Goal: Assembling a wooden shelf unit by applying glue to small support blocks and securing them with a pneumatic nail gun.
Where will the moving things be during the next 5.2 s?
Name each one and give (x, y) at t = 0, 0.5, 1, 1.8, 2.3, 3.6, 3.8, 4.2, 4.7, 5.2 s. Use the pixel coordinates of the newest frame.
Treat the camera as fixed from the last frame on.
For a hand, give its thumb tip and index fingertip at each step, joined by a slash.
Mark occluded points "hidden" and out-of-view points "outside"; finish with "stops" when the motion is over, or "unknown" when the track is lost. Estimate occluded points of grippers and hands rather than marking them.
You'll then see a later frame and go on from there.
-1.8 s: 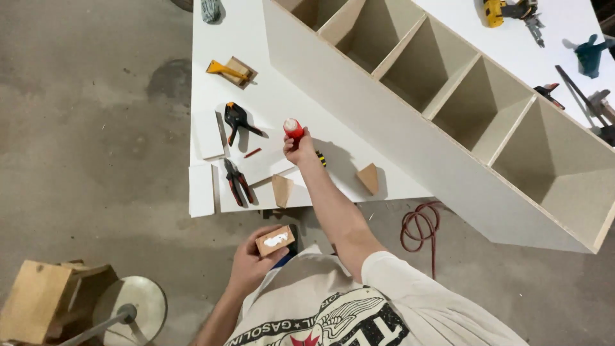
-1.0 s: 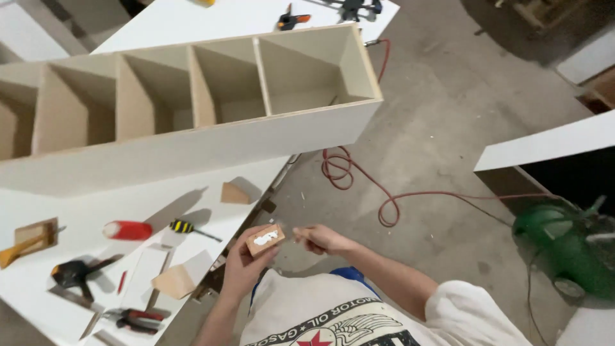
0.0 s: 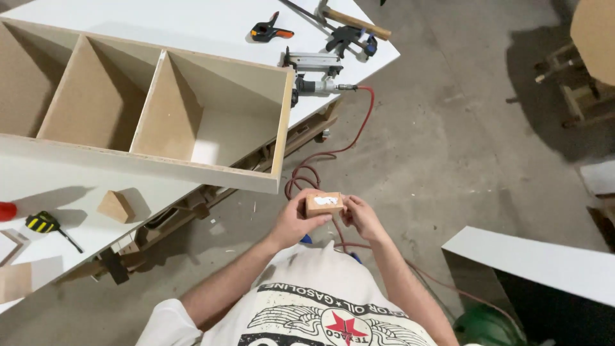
tapered wooden block: (324, 204) (328, 144) (324, 159) (310, 170) (307, 167) (308, 175) (309, 172) (305, 169) stops
left hand: (330, 221)/(324, 197) (343, 150)/(321, 139) (328, 153)/(313, 163) (311, 171)/(299, 176) (305, 169)/(293, 175) (314, 173)/(299, 177) (312, 170)/(301, 175) (333, 166)/(286, 182) (326, 165)/(286, 182) (326, 165)/(285, 181)
right hand: (342, 199)/(340, 203) (317, 125)/(320, 132) (334, 156)/(328, 154) (311, 167)/(302, 164) (309, 165)/(299, 162) (314, 171)/(303, 169) (313, 168)/(305, 167) (304, 162)/(300, 164) (300, 161)/(297, 164) (299, 160)/(297, 164)

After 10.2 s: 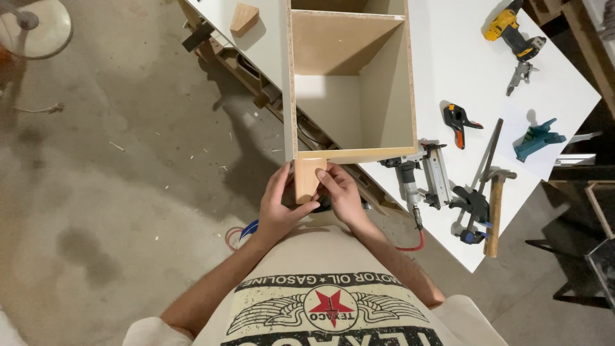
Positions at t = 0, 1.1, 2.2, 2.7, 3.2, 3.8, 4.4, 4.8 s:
left hand: (317, 205)/(285, 163) (308, 166)/(309, 176) (301, 167)/(306, 171) stops
right hand: (322, 173)/(315, 168) (323, 169)/(315, 169) (320, 179)/(327, 151) stops

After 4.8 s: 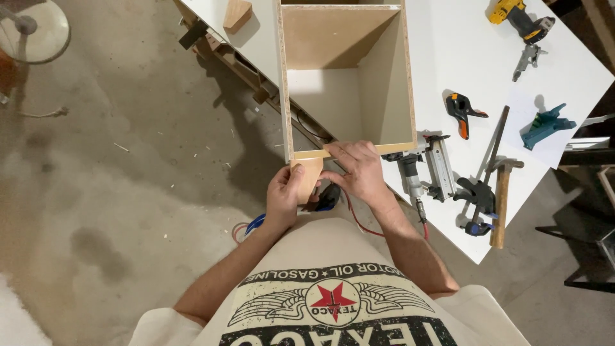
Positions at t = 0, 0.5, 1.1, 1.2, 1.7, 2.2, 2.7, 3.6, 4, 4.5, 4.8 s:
tapered wooden block: (307, 178) (307, 180) (305, 183) (305, 183) (303, 185) (302, 181) (304, 181) (303, 182) (303, 183) (310, 177) (320, 180)
left hand: (300, 168)/(306, 171) (302, 166)/(305, 172) (304, 164)/(308, 171) (304, 164)/(307, 171) (303, 165)/(308, 171) (304, 167)/(308, 173) (304, 166)/(308, 173) (304, 166)/(307, 173) (303, 165)/(306, 173) (301, 169)/(302, 170) (292, 187)/(302, 180)
right hand: (318, 173)/(326, 147) (320, 179)/(323, 146) (314, 183)/(318, 147) (314, 187)/(320, 152) (315, 193)/(316, 152) (310, 191)/(315, 158) (310, 191)/(320, 160) (314, 193)/(316, 159) (311, 195)/(312, 155) (425, 164)/(427, 167) (407, 183)/(419, 172)

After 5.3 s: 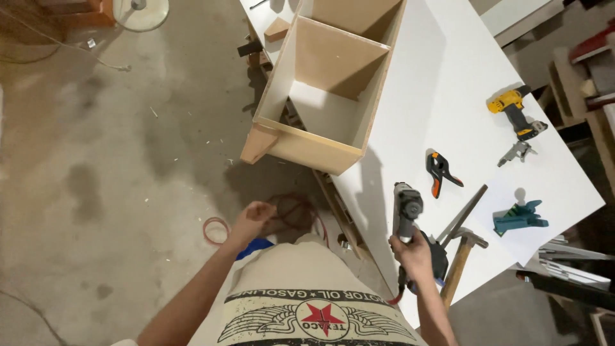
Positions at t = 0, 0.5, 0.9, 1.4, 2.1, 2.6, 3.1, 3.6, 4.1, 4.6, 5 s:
tapered wooden block: (258, 144) (258, 144) (258, 144) (260, 131) (260, 127) (264, 124) (265, 125) (266, 125) (268, 127) (262, 131) (260, 134)
pneumatic nail gun: (407, 219) (369, 228) (340, 180) (343, 76) (315, 76) (311, 78) (311, 78) (308, 78) (318, 90) (311, 74) (310, 76)
left hand: (274, 206)/(270, 204) (335, 269)/(339, 263) (320, 238)/(298, 249) (276, 150)/(246, 136) (275, 139)/(251, 122) (275, 134)/(255, 117) (278, 133)/(255, 118) (279, 133)/(258, 120) (281, 135)/(259, 121) (275, 136)/(253, 122) (272, 137)/(249, 121)
right hand: (392, 238)/(399, 236) (370, 263)/(366, 264) (360, 179)/(348, 192) (339, 31)/(372, 63) (309, 47)/(335, 57) (306, 47)/(332, 56) (305, 48)/(332, 55) (303, 52)/(330, 55) (318, 66)/(329, 84) (306, 44)/(334, 52) (307, 50)/(336, 56)

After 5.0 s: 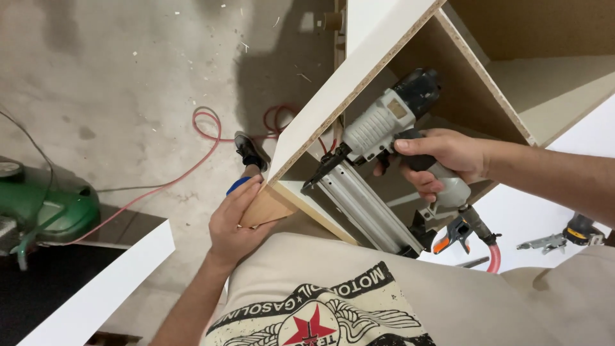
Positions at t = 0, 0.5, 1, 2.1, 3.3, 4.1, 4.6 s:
tapered wooden block: (266, 208) (269, 207) (271, 207) (273, 211) (255, 230) stops
pneumatic nail gun: (375, 159) (376, 156) (374, 158) (377, 162) outside (382, 259) (390, 243)
left hand: (281, 214)/(258, 185) (287, 213)/(261, 182) (289, 215)/(262, 183) (286, 218)/(263, 187) (286, 255)/(302, 202) (247, 235)/(255, 197) (241, 242)/(246, 196)
right hand: (393, 131)/(428, 176) (389, 136)/(424, 174) (385, 142)/(413, 175) (391, 143)/(416, 179) outside (361, 251)/(387, 258) (371, 228)/(395, 239)

